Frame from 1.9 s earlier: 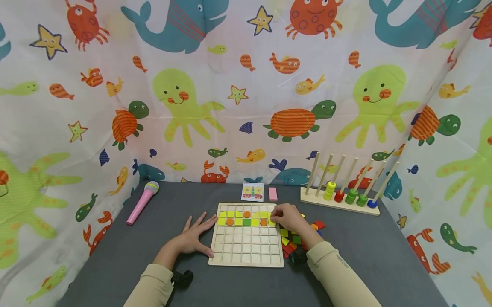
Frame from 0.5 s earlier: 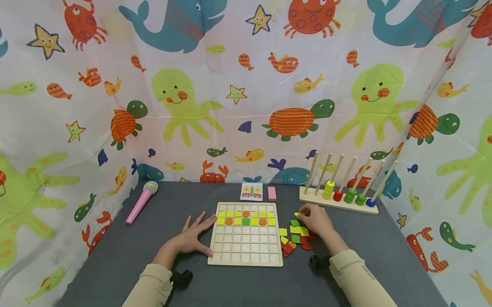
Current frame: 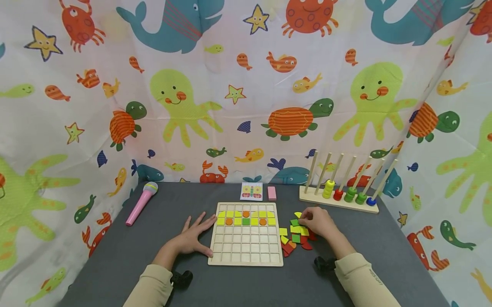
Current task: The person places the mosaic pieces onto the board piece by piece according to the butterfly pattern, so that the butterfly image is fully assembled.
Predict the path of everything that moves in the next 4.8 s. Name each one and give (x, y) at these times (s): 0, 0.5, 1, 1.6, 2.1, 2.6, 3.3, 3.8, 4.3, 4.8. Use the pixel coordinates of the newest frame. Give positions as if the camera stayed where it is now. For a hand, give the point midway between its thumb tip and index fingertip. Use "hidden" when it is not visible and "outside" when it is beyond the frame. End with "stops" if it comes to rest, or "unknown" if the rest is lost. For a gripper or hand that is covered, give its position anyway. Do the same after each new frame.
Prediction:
yellow square tile: (304, 229) (305, 228) (281, 219) (252, 221) (232, 225) (221, 228) stops
right hand: (301, 220) (305, 227) (283, 217) (253, 216) (235, 222) (225, 223) (223, 226) (224, 224) (235, 223) (246, 224)

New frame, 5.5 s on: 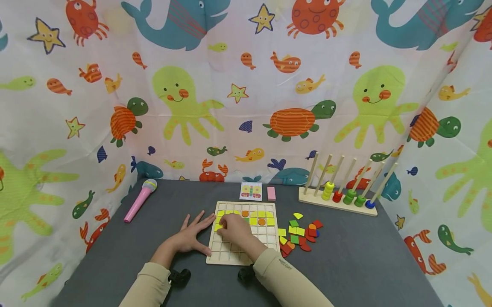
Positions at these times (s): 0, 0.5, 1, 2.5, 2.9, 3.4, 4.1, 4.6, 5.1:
yellow square tile: (218, 228) (218, 227) (227, 221) hidden (291, 230) stops
yellow quarter-circle tile: (283, 240) (283, 240) (283, 240) (277, 231) (247, 223) (219, 225) stops
right hand: (221, 227) (221, 226) (231, 220) (278, 229) (248, 220) (220, 223) (224, 224) (230, 219) (247, 218)

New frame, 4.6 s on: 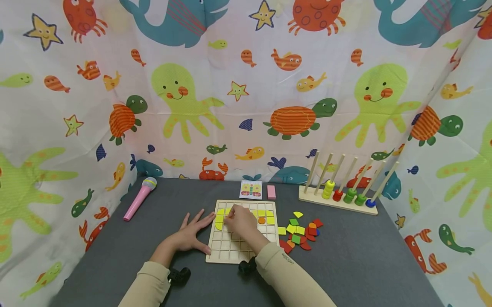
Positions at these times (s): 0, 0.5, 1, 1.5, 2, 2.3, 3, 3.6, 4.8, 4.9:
yellow square tile: (291, 229) (291, 229) (291, 229) (291, 229) (291, 229) (291, 229) (291, 229) (291, 229) (279, 224) (270, 226)
yellow square tile: (281, 230) (281, 230) (281, 230) (281, 230) (275, 223) (255, 218) (228, 224) stops
right hand: (230, 218) (247, 216) (268, 223) (281, 229) (273, 223) (255, 216) (229, 222) (239, 220) (279, 225) (269, 224)

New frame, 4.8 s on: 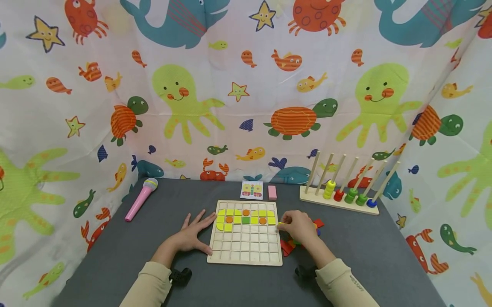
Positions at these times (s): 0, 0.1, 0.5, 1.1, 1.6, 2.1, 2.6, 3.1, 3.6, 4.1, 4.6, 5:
yellow square tile: (280, 224) (271, 226) (240, 226) stops
green square tile: (295, 222) (295, 222) (295, 222) (295, 222) (294, 221) (294, 221) (284, 219) (276, 218) (245, 226) stops
right hand: (280, 225) (270, 225) (242, 222) (241, 222) (273, 214) (297, 216) (285, 216) (278, 217) (246, 224) (255, 223) (288, 223) (294, 228)

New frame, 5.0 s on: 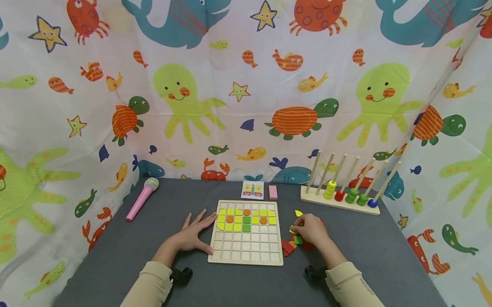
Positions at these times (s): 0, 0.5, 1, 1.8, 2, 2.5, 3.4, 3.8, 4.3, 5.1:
yellow square tile: (293, 229) (294, 225) (257, 225) stops
yellow square tile: (302, 231) (302, 231) (302, 231) (302, 231) (302, 231) (301, 231) (265, 228) stops
right hand: (294, 228) (292, 226) (259, 221) (260, 224) (264, 224) (293, 224) (266, 225) (266, 225) (265, 225) (296, 213)

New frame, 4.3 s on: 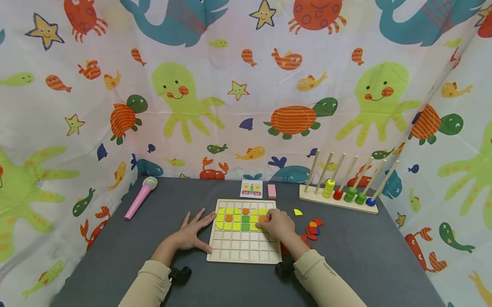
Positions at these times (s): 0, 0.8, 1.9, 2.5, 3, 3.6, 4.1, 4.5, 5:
yellow quarter-circle tile: (298, 212) (296, 213) (272, 226) stops
right hand: (264, 224) (295, 212) (273, 224) (275, 226) (279, 223) (304, 224) (310, 234) stops

